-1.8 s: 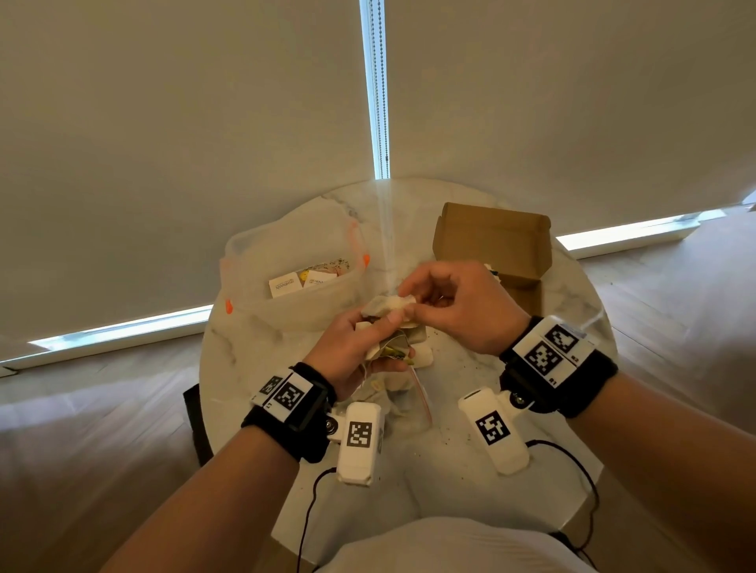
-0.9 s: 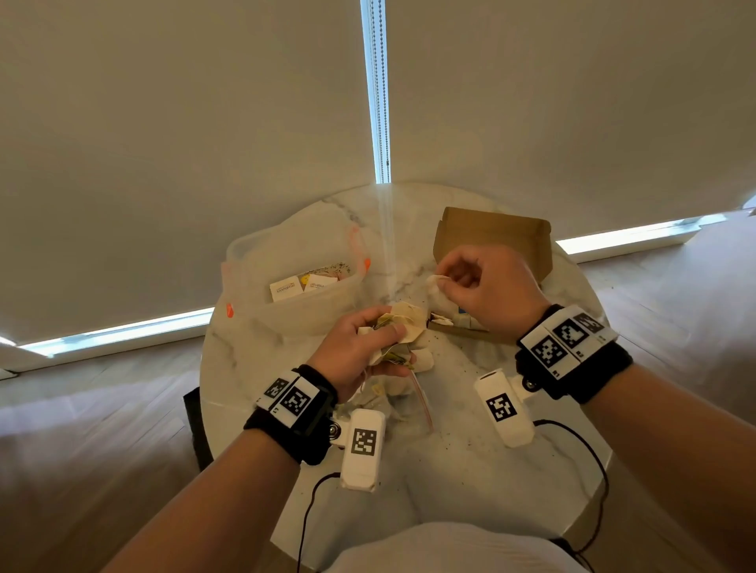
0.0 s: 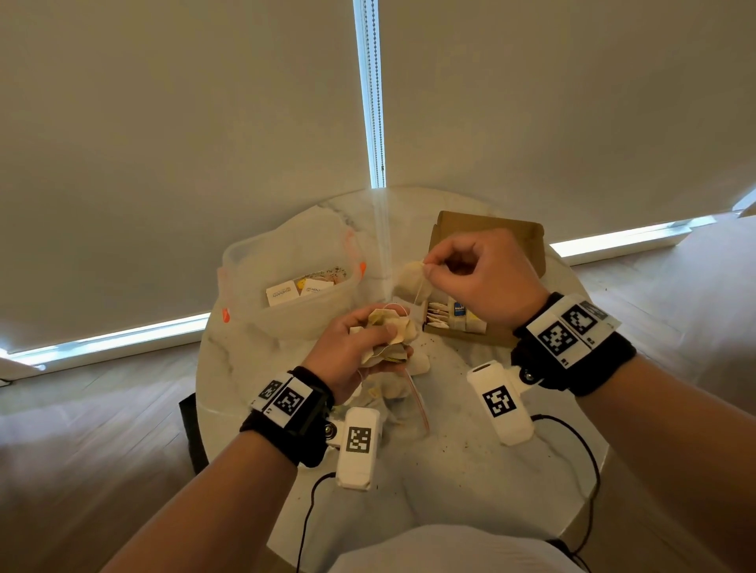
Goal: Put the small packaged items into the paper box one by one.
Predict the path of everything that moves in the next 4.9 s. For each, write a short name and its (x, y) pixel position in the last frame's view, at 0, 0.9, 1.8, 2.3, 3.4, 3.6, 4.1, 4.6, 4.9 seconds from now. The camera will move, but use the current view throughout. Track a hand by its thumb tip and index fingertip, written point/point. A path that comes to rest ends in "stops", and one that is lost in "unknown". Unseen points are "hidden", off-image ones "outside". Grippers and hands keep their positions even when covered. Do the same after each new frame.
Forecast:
bunch of tea bags with yellow tags: (390, 334) (372, 334) (355, 327) (356, 318) (384, 309) (380, 307) (383, 300) (386, 298) (378, 286)
white tea bag: (412, 280) (446, 255) (490, 230) (458, 269) (443, 269) (475, 264) (482, 296) hidden hidden
white tea bag with yellow-green tag: hidden hidden hidden hidden (428, 292) (428, 286) (430, 281) (432, 288) (475, 290)
left hand: (395, 331)/(406, 316) (378, 321)/(398, 318) (356, 309)/(369, 304) (370, 289)/(364, 301) (391, 312)/(420, 304) (390, 306)/(415, 297) (394, 301)/(420, 293) (392, 294)/(419, 289) (384, 282)/(411, 278)
right hand: (426, 265)/(423, 268) (459, 238)/(456, 240) (502, 208)/(495, 212) (466, 251)/(462, 254) (445, 258)/(439, 256) (483, 253)/(475, 247) (483, 305)/(478, 308) (425, 277)/(420, 270) (458, 252)/(452, 264)

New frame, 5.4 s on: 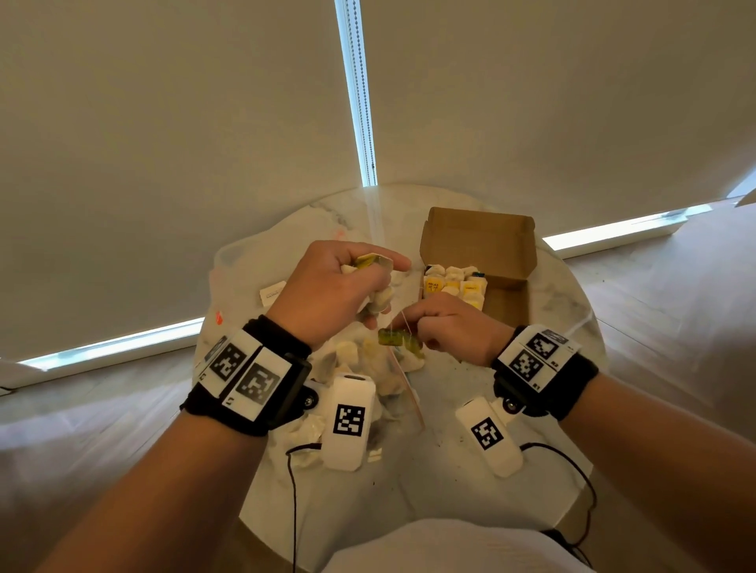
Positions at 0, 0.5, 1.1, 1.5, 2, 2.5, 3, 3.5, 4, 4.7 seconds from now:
bunch of tea bags with yellow tags: (373, 279) (363, 271) (360, 309) (352, 317) (372, 300) (352, 306) (348, 314) (343, 302) (339, 295) (347, 297)
white tea bag with yellow-green tag: hidden hidden hidden hidden hidden (445, 296) (455, 291) (443, 306) (440, 302) (450, 276)
left hand: (382, 272)/(409, 269) (374, 264)/(398, 263) (401, 333)/(392, 316) (379, 350)/(386, 323) (414, 314)/(404, 299) (390, 322)/(389, 314) (384, 342)/(388, 316) (375, 334)/(384, 305) (375, 327)/(378, 298) (389, 333)/(384, 268)
right hand: (417, 331)/(384, 334) (393, 359)/(376, 336) (382, 333)/(382, 340) (403, 330)/(392, 325) (404, 328)/(372, 294) (418, 305)/(393, 274) (429, 298)/(399, 281) (395, 330)/(389, 306) (390, 330)/(394, 305) (413, 266)/(408, 254)

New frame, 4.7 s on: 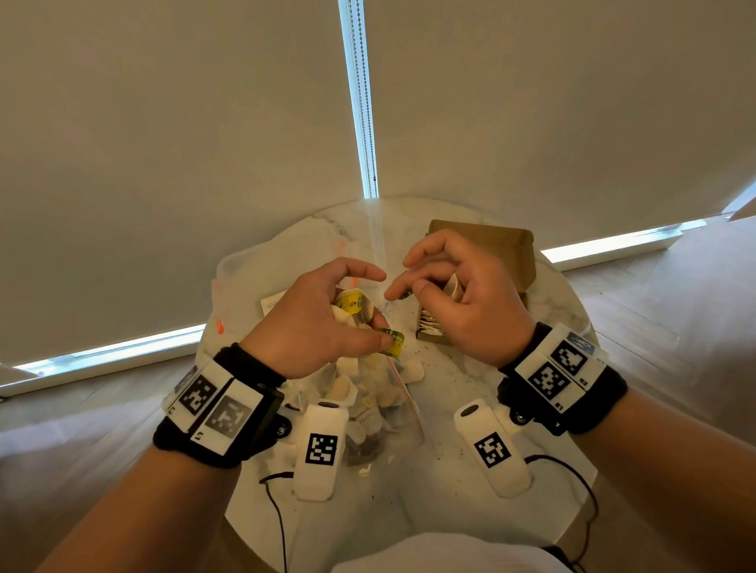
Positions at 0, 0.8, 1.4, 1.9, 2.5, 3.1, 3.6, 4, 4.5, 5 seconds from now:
bunch of tea bags with yellow tags: (351, 307) (356, 303) (344, 291) (346, 274) (332, 251) (320, 246) (326, 274) (315, 261) (309, 260) (342, 277)
white tea bag with yellow-green tag: (452, 287) (457, 280) (461, 278) (453, 281) (423, 297) (433, 292) (438, 284) (433, 292) (431, 299) (431, 292)
left hand: (392, 342)/(387, 279) (401, 341)/(397, 288) (385, 314)/(382, 300) (387, 293)/(383, 287) (376, 261)/(373, 261) (369, 255)/(365, 255) (375, 293)/(376, 290) (352, 248)/(349, 256) (355, 245)/(352, 247) (387, 294)/(379, 290)
right hand: (416, 278)/(411, 266) (413, 277)/(417, 222) (412, 277)/(409, 226) (403, 280)/(396, 242) (376, 329)/(386, 286) (388, 299)/(385, 295) (393, 292)/(388, 289) (388, 301)/(383, 295) (385, 309)/(382, 303) (379, 305)/(384, 297)

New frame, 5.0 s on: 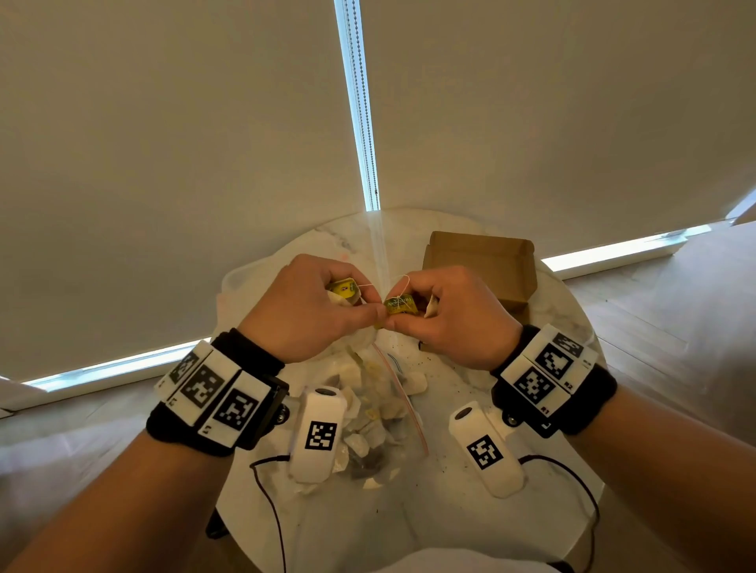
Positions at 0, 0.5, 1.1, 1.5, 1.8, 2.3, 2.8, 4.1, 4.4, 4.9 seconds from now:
bunch of tea bags with yellow tags: (344, 292) (340, 288) (350, 303) (336, 288) (353, 311) (341, 285) (331, 268) (321, 264) (321, 255) (322, 244)
white tea bag with yellow-green tag: (431, 306) (435, 302) (440, 297) (442, 306) (442, 298) (446, 292) (431, 291) (411, 335) (425, 347) (422, 349)
left hand: (387, 308)/(380, 304) (376, 301)/(371, 302) (389, 323)/(394, 293) (373, 301)/(374, 299) (391, 330)/(393, 331) (378, 292)/(374, 295) (361, 273)/(359, 278) (350, 269)/(349, 272) (351, 258)/(351, 259) (354, 247)/(354, 246)
right hand: (380, 319)/(384, 311) (380, 310)/(379, 302) (388, 306)/(381, 295) (395, 317)/(387, 305) (395, 307)/(388, 298) (390, 299)/(384, 284) (412, 299)/(399, 271) (409, 310)/(395, 238) (422, 341)/(378, 288) (422, 322)/(408, 302)

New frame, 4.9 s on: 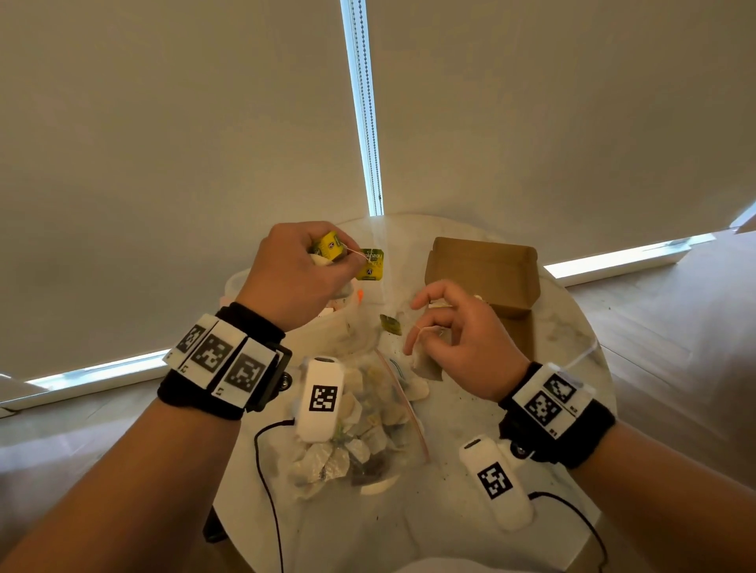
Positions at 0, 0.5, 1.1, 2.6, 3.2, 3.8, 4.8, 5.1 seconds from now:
bunch of tea bags with yellow tags: (327, 250) (343, 266) (341, 266) (341, 322) (329, 309) (337, 288) (342, 265) (339, 261)
white tea bag with yellow-green tag: (426, 357) (412, 357) (426, 349) (435, 327) (409, 332) (409, 302) (400, 276) (391, 272)
left hand: (360, 253)/(360, 253) (375, 274)/(374, 277) (368, 277)/(368, 276) (371, 325)/(370, 327) (375, 306)/(375, 303) (388, 289)/(385, 289) (384, 265)/(382, 270) (376, 258)/(374, 262)
right hand: (427, 330)/(412, 309) (399, 344)/(404, 277) (434, 346)/(373, 295) (426, 316)/(426, 308) (409, 316)/(412, 293) (400, 335)/(390, 300) (380, 331)/(379, 319) (397, 333)/(385, 335)

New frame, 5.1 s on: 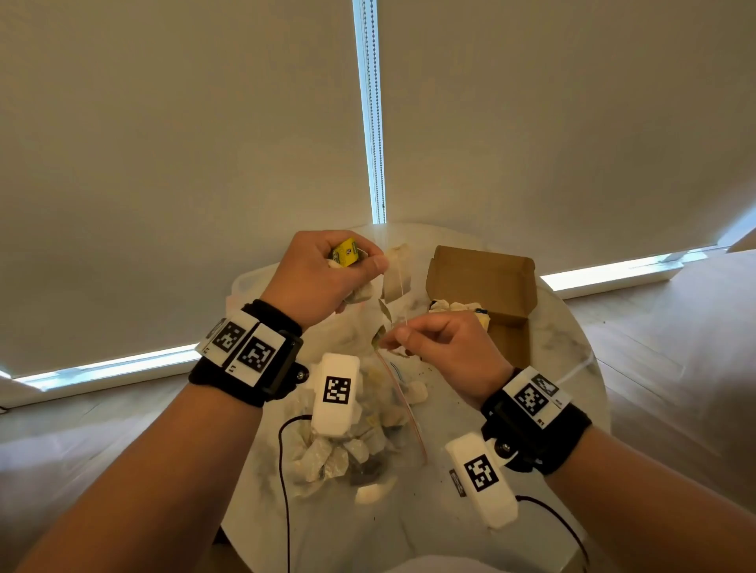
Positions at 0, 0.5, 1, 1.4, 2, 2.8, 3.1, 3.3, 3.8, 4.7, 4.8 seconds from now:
bunch of tea bags with yellow tags: (347, 260) (350, 261) (360, 274) (368, 298) (373, 305) (382, 287) stops
white tea bag with yellow-green tag: (396, 273) (405, 274) (417, 286) (422, 316) (424, 313) (482, 274) (500, 316) (483, 329) (457, 339) (457, 346) (456, 348)
left hand: (383, 258)/(381, 262) (389, 259)/(388, 262) (407, 276)/(403, 277) (414, 302)/(411, 306) (406, 308)/(406, 313) (413, 289)/(415, 295) (413, 292)/(415, 298) (415, 291)/(418, 296) (411, 296)/(415, 300) (417, 291)/(415, 299) (418, 290)/(414, 299)
right hand: (400, 332)/(388, 333) (412, 373)/(391, 345) (415, 346)/(407, 339) (428, 306)/(419, 303) (437, 272)/(428, 263) (494, 277)/(494, 268) (505, 311)/(507, 305) (489, 327)/(490, 322) (462, 337)/(462, 334) (459, 341)/(460, 343) (460, 343)/(463, 349)

